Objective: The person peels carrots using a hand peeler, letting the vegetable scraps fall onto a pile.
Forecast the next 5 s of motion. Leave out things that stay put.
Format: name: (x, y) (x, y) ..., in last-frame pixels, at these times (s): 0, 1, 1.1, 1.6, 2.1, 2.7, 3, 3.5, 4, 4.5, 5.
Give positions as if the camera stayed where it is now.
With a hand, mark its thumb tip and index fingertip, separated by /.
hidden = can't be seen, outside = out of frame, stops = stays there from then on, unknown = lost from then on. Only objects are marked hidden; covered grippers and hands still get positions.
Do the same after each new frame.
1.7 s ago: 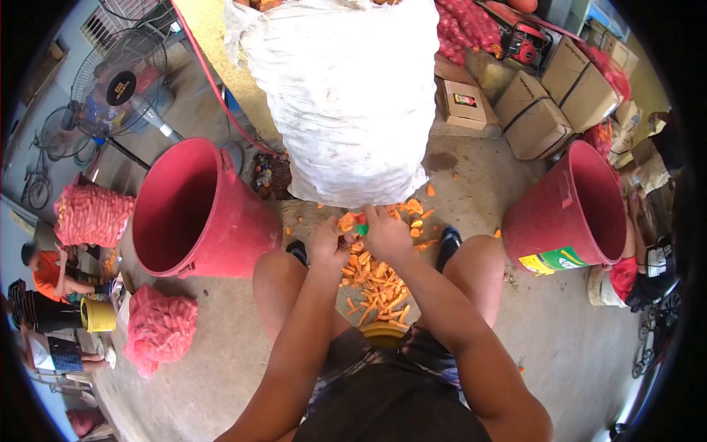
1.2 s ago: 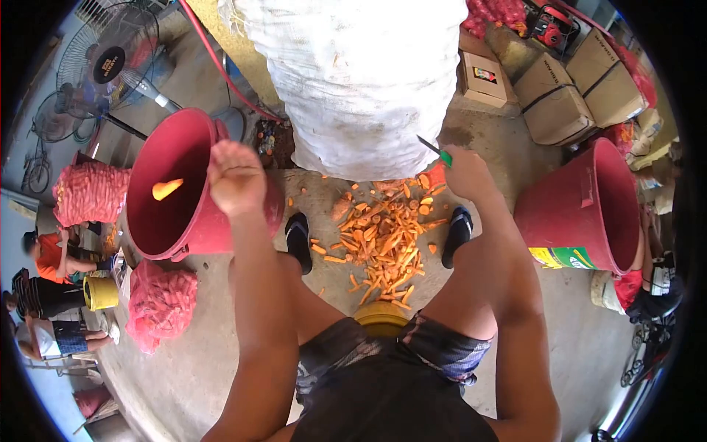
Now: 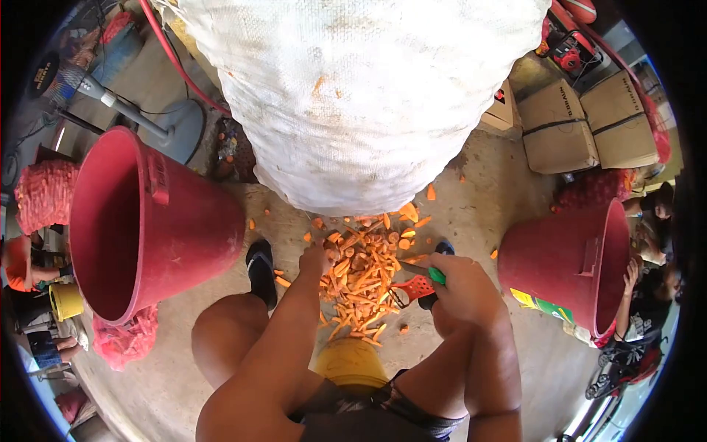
green-handled knife: (428, 272) (392, 316) (367, 330) (381, 300) (379, 287) (360, 308) (373, 293) (372, 294) (371, 306) (390, 299) (373, 293)
red hand peeler: (412, 290) (382, 331) (379, 329) (369, 320) (366, 315) (356, 326) (361, 319) (363, 317) (364, 329) (373, 323) (374, 324)
short thick carrot: (330, 255) (371, 403) (357, 397) (337, 392) (346, 411) (344, 407) (342, 437) (339, 440) (337, 392) (325, 418) (351, 430)
left hand: (332, 261)/(321, 242) (358, 334)/(357, 293) (349, 336)/(344, 298) (320, 324)/(339, 306) (333, 341)/(351, 312) (340, 339)/(342, 305) (329, 360)/(340, 322) (328, 358)/(338, 327) (350, 347)/(330, 311) (316, 338)/(302, 296) (346, 370)/(342, 327)
right hand: (438, 277)/(428, 267) (401, 330)/(403, 310) (389, 339)/(394, 322) (385, 319)/(388, 300) (384, 308)/(385, 301) (374, 322)/(375, 301) (380, 311)/(379, 295) (379, 311)/(379, 293) (382, 327)/(383, 305) (388, 316)/(385, 295) (378, 306)/(377, 289)

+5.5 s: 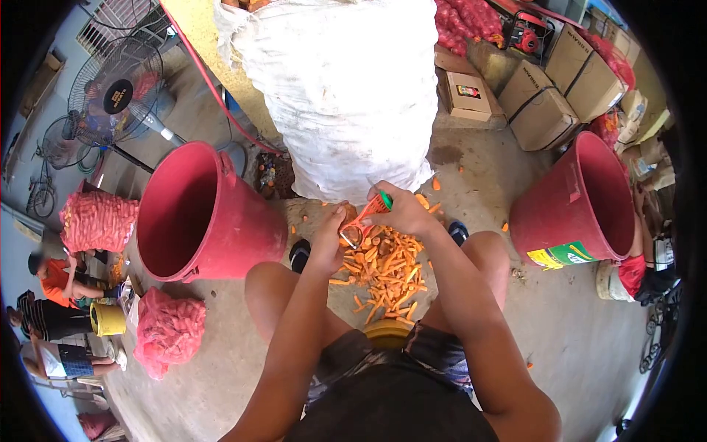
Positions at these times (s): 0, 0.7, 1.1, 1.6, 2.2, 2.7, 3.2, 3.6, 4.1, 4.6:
green-handled knife: (383, 198) (407, 170) (406, 173) (380, 205) (383, 201) (378, 211) (383, 205) (389, 194) (398, 178) (380, 195)
red hand peeler: (363, 219) (391, 190) (391, 190) (362, 225) (368, 216) (358, 232) (365, 219) (369, 208) (384, 195) (365, 215)
short thick carrot: (347, 221) (347, 237) stops
left hand: (342, 209)/(349, 202) (339, 220)/(355, 223) (337, 221)/(350, 223) (338, 213)/(351, 214) stops
right hand: (367, 223)/(372, 202) (391, 193)/(403, 174) (390, 197)/(401, 180) (368, 224)/(371, 197) (373, 218)/(382, 192) (367, 230)/(369, 203) (367, 222)/(369, 199) (372, 216)/(374, 191) (383, 199)/(391, 179) (371, 219)/(376, 196)

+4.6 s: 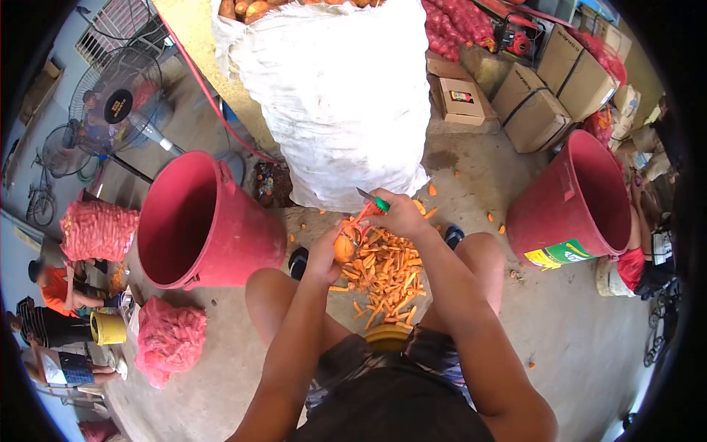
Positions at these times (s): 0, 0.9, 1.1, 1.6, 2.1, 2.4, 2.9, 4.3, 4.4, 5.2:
green-handled knife: (374, 200) (363, 219) (389, 186) (368, 220) (367, 224) (353, 231) (375, 221) (388, 211) (399, 198) (398, 181)
red hand peeler: (361, 220) (351, 237) (376, 203) (355, 237) (361, 239) (364, 240) (370, 242) (378, 228) (389, 217) (392, 201)
short thick carrot: (345, 243) (338, 238) (339, 246) (339, 245) (334, 237) (337, 229) (337, 225) (264, 215) (205, 220) hidden
left hand: (339, 222)/(350, 222) (328, 222)/(342, 221) (333, 226)/(346, 228) (332, 223)/(347, 226) (314, 219)/(331, 224) (321, 213)/(335, 217) (323, 211)/(335, 218) (250, 212)/(262, 207) (192, 223)/(209, 200) outside
right hand: (366, 223)/(371, 201) (359, 234)/(359, 208) (377, 208)/(384, 189) (360, 240)/(362, 215) (373, 233)/(367, 218) (366, 235)/(363, 221) (380, 232)/(379, 219) (390, 218)/(390, 209) (403, 206)/(401, 198) (408, 189)/(403, 183)

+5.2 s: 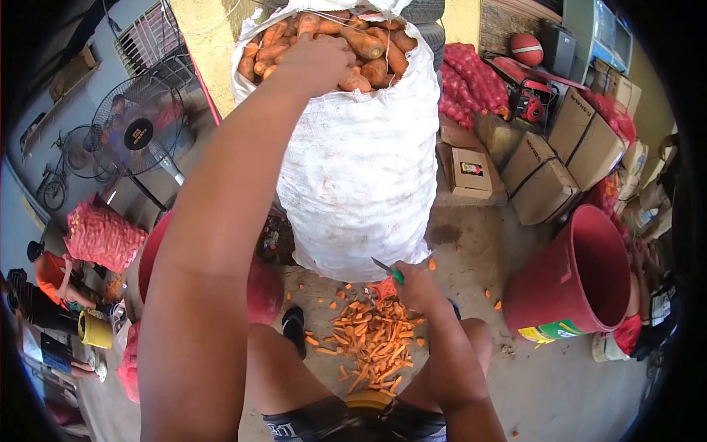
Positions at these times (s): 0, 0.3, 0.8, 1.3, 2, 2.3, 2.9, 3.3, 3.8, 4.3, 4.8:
green-handled knife: (391, 271) (386, 277) (359, 293) (368, 295) (382, 276) (386, 281) (388, 283) (380, 293) (360, 310) (361, 306) (378, 293)
red hand peeler: (382, 290) (376, 295) (351, 311) (350, 307) (360, 289) (361, 292) (364, 291) (356, 304) (341, 322) (342, 322) (357, 302)
long thick carrot: (345, 75) (320, 145) (333, 298) (320, 305) (327, 318) (333, 325) (328, 321) stops
left hand: (334, 76)/(348, 58) (323, 139)/(315, 125) (341, 301)/(330, 297) (315, 288)/(316, 276) (321, 300)/(336, 299) (328, 306)/(344, 310) (328, 303)/(345, 307) stops
right hand: (399, 280)/(395, 273) (393, 286)/(385, 278) (361, 300)/(359, 291) (353, 313)/(358, 295) (360, 294)/(374, 281) (358, 297)/(365, 280) (363, 293)/(370, 278) (359, 303)/(363, 286) (344, 319)/(349, 297) (351, 314)/(354, 293) (358, 306)/(366, 289)

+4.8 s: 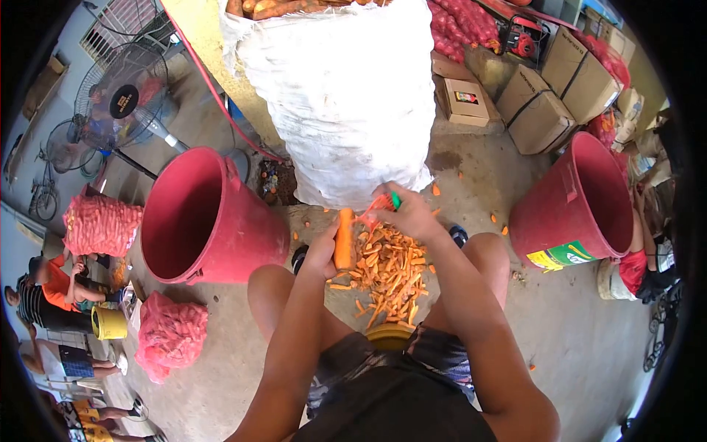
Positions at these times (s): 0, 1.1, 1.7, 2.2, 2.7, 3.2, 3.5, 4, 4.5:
green-handled knife: (393, 199) (398, 198) (417, 174) (374, 225) (390, 208) (377, 223) (405, 181) (396, 193) (374, 225)
red hand peeler: (372, 211) (375, 211) (394, 190) (363, 243) (373, 222) (365, 240) (386, 198) (387, 213) (375, 246)
long thick carrot: (345, 239) (348, 246) (347, 248) (347, 241) (343, 242) (344, 242) (348, 249) (351, 253) (354, 244)
left hand: (336, 217)/(353, 223) (342, 218)/(360, 229) (345, 222)/(362, 235) (340, 217)/(354, 210) (334, 216)/(352, 224) (336, 214)/(354, 222) (342, 219)/(359, 229) (347, 224)/(365, 238) (367, 231)/(366, 232)
right hand: (374, 214)/(380, 197) (377, 213)/(383, 192) (394, 195)/(404, 175) (366, 253)/(366, 223) (377, 224)/(381, 204) (366, 237)/(371, 210) (387, 204)/(396, 185) (394, 212)/(399, 196) (381, 235)/(379, 223)

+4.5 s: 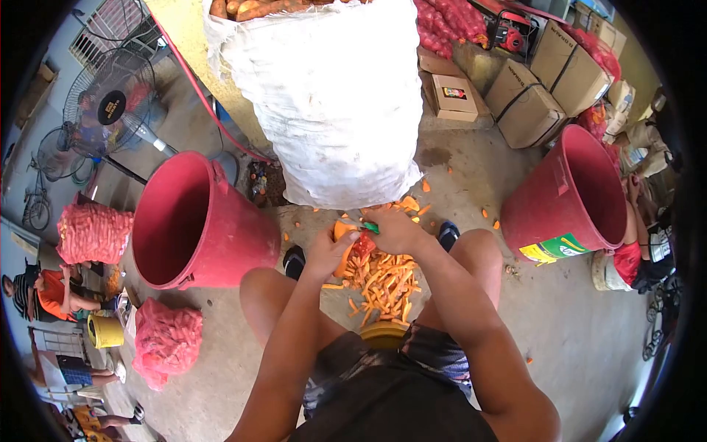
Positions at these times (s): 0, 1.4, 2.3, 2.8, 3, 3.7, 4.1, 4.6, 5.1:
green-handled knife: (362, 224) (396, 202) (371, 203) (374, 203) (369, 206) (391, 172) (377, 198) (388, 185) (386, 187)
red hand peeler: (363, 245) (404, 224) (363, 220) (355, 221) (353, 226) (377, 191) (362, 214) (369, 204) (368, 204)
slender carrot: hidden (245, 2) (344, 202) (332, 223) (342, 225) (343, 238) stops
left hand: (355, 231)/(354, 231) (253, 11)/(253, 6) (348, 205)/(341, 210) (326, 207)/(329, 196) (336, 212)/(343, 203) (336, 219)/(347, 213) (337, 216)/(348, 213) (339, 218)/(353, 220) (337, 218)/(352, 220)
right hand: (370, 234)/(367, 222) (410, 208)/(402, 202) (372, 209)/(368, 199) (360, 229)/(361, 203) (358, 230)/(359, 205) (379, 196)/(388, 176) (366, 220)/(372, 194) (372, 206)/(382, 184) (371, 210)/(377, 186)

